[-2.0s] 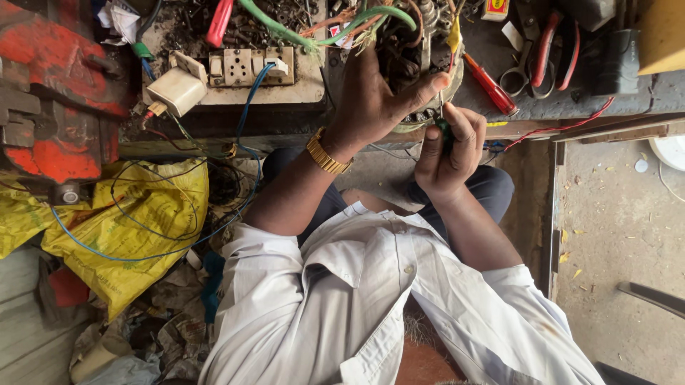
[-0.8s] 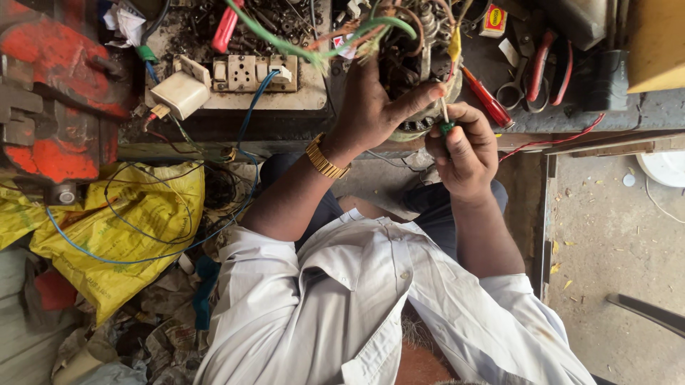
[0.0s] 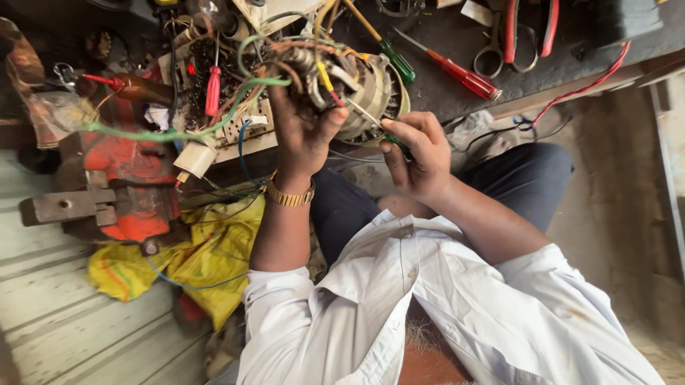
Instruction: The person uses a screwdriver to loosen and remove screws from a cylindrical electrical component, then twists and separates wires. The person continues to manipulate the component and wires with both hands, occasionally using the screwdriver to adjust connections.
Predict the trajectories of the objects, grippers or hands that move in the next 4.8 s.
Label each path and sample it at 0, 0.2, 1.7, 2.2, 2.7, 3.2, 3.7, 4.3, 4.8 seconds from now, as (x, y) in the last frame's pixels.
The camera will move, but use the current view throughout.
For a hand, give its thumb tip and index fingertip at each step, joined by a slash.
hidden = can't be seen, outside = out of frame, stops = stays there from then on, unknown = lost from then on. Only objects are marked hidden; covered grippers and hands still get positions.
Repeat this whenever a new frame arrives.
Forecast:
cylindrical electric motor: (348, 91) (347, 91) (350, 84) (353, 80) (359, 84) (358, 84) (366, 80) (359, 81) (365, 73)
small green-handled screwdriver: (386, 132) (378, 133) (390, 135) (398, 124) (405, 121) (409, 116) (411, 122) (420, 143) (411, 105)
yellow motor wire with metal terminal: (324, 77) (315, 83) (334, 65) (358, 49) (368, 43) (372, 42) (383, 37) (377, 43) (388, 39)
left hand: (342, 115)/(298, 54) (336, 117)/(285, 58) (347, 110)/(302, 52) (368, 103)/(331, 52) (374, 99)/(343, 49) (377, 100)/(341, 43) (386, 101)/(340, 33) (379, 113)/(342, 36) (398, 106)/(332, 35)
right hand: (384, 141)/(389, 122) (380, 142)/(381, 123) (389, 140)/(390, 121) (392, 128)/(396, 110) (397, 123)/(403, 104) (412, 117)/(409, 100) (403, 126)/(410, 104) (429, 128)/(410, 126) (374, 104)/(385, 66)

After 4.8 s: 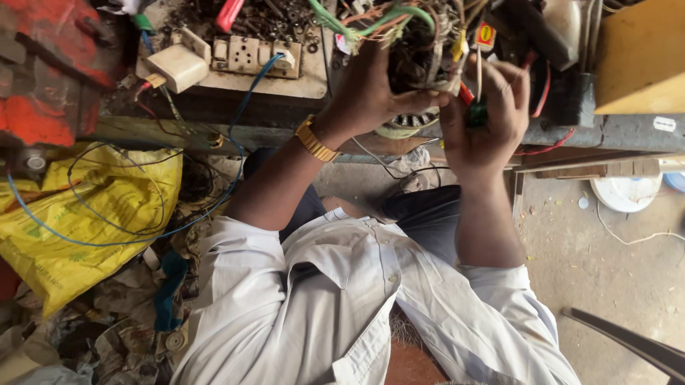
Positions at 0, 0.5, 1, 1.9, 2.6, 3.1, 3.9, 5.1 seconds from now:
cylindrical electric motor: (423, 66) (429, 61) (431, 56) (433, 52) (428, 56) (432, 63) (433, 58) (419, 64)
small green-handled screwdriver: (477, 105) (495, 86) (492, 91) (489, 92) (475, 114) (466, 129) (442, 115) (449, 143)
yellow motor wire with metal terminal: (459, 47) (479, 64) (480, 88) (475, 72) (501, 65) (510, 67) (505, 70) (473, 91)
left hand: (437, 107)/(410, 18) (446, 107)/(411, 13) (447, 106)/(413, 15) (445, 101)/(414, 15) (442, 110)/(410, 28) (442, 119)/(415, 22) (441, 116)/(410, 23) (430, 111)/(408, 33)
right hand: (441, 92)/(474, 64) (457, 78)/(469, 74) (460, 91)/(470, 84) (438, 74)/(471, 72) (450, 77)/(442, 72) (448, 100)/(449, 92) (444, 99)/(447, 85) (429, 110)/(445, 103)

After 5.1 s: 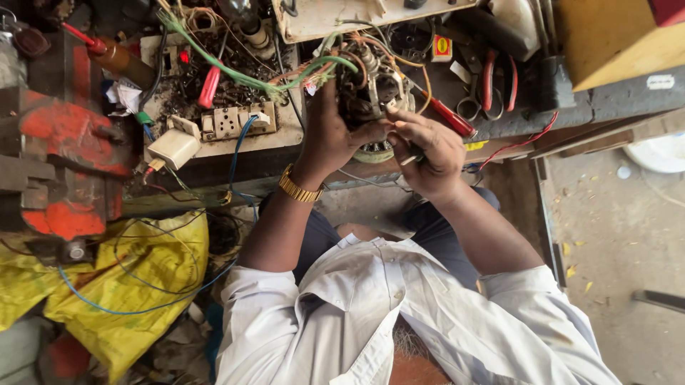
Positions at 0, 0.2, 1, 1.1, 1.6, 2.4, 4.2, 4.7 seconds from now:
cylindrical electric motor: (372, 94) (368, 95) (368, 93) (370, 95) (375, 91) (379, 95) (369, 110) (369, 110)
small green-handled screwdriver: (415, 157) (401, 166) (412, 135) (413, 131) (410, 124) (461, 170) hidden (448, 163)
yellow motor wire with metal terminal: (424, 107) (419, 106) (429, 96) (429, 95) (436, 88) (445, 117) (427, 116) (433, 120)
left hand: (392, 133)/(357, 70) (388, 133)/(355, 73) (387, 133)/(358, 75) (389, 134)/(360, 78) (395, 131)/(363, 82) (397, 129)/(350, 60) outside (413, 165)/(412, 139)
right hand: (391, 132)/(400, 124) (387, 135)/(390, 126) (392, 124)/(399, 102) (383, 127)/(398, 101) (385, 115)/(396, 103) (433, 144)/(447, 127) (421, 148)/(425, 134) (417, 157)/(426, 139)

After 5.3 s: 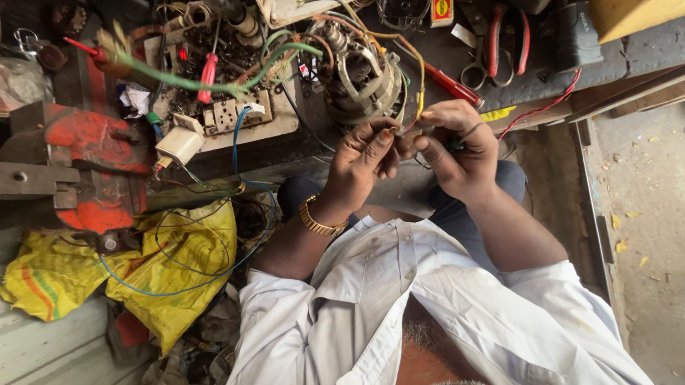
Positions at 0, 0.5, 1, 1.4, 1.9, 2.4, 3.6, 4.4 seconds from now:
small green-handled screwdriver: (458, 142) (450, 141) (446, 139) (445, 133) (447, 135) (451, 129) (456, 142) (443, 143)
yellow motor wire with metal terminal: (420, 107) (415, 110) (416, 114) (413, 120) (416, 117) (423, 106) (422, 116) (416, 117)
left hand: (384, 134)/(400, 129) (392, 138)/(407, 143) (406, 148)/(402, 134) (409, 152)/(408, 125) (407, 150)/(405, 125) (405, 151)/(403, 118) (403, 152)/(397, 136) (390, 147)/(392, 144)
right hand: (419, 142)/(428, 119) (411, 141)/(415, 130) (411, 140)/(420, 136) (413, 141)/(421, 138) (409, 144)/(418, 134) (421, 137)/(422, 125) (418, 143)/(421, 136) (406, 148)/(411, 134)

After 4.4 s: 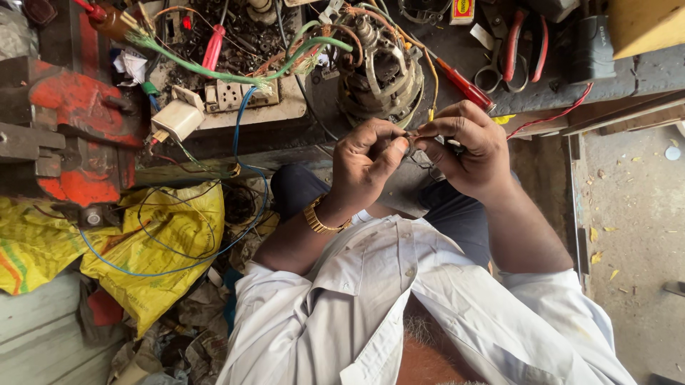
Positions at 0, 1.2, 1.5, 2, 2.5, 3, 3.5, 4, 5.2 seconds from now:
small green-handled screwdriver: (456, 143) (457, 137) (460, 138) (462, 140) (461, 151) (454, 162) (447, 161) (442, 162) (441, 157)
yellow motor wire with metal terminal: (431, 114) (427, 113) (430, 116) (434, 113) (435, 112) (425, 125) (424, 124) (421, 125) (428, 121)
left hand: (402, 142)/(403, 139) (399, 138)/(407, 136) (402, 139)/(406, 137) (403, 139)/(414, 137) (403, 148)/(415, 133) (401, 162)/(405, 147) (398, 162)/(402, 147) (393, 158)/(397, 143) (390, 158)/(396, 144)
right hand: (417, 145)/(425, 131) (416, 139)/(426, 133) (420, 141)/(429, 134) (424, 141)/(431, 129) (411, 157)/(439, 118) (409, 157)/(440, 116) (415, 164)/(437, 133) (409, 161)/(430, 147) (410, 157)/(414, 150)

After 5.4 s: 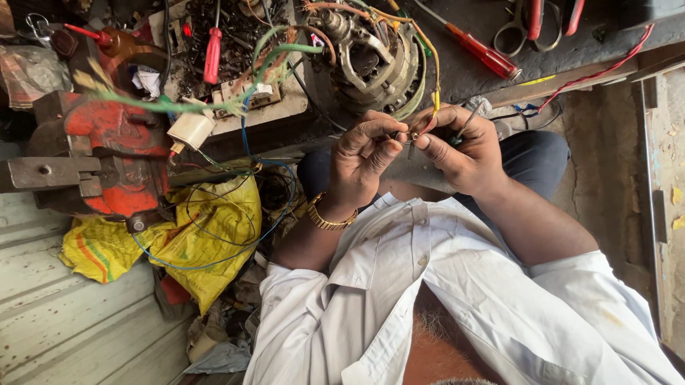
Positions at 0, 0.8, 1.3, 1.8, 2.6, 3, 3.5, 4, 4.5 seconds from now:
small green-handled screwdriver: (457, 138) (458, 143) (460, 143) (461, 140) (485, 127) (497, 121) (484, 132) (472, 139) (459, 132)
yellow motor wire with metal terminal: (436, 101) (424, 107) (424, 107) (428, 108) (482, 61) (474, 73) (462, 90) (431, 114) (435, 116)
left hand: (397, 148)/(401, 132) (392, 154)/(400, 136) (401, 155)/(406, 135) (411, 152)/(410, 134) (219, 87)/(218, 81) (256, 31)/(247, 26) (348, 151)/(338, 138) (414, 152)/(417, 144) (412, 154)/(410, 142)
right hand: (420, 142)/(423, 133) (416, 156)/(421, 143) (416, 156)/(421, 144) (421, 153)/(425, 141) (470, 99)/(478, 92) (460, 115)/(470, 104) (447, 130)/(458, 115) (435, 146)/(450, 129) (437, 135)/(433, 132)

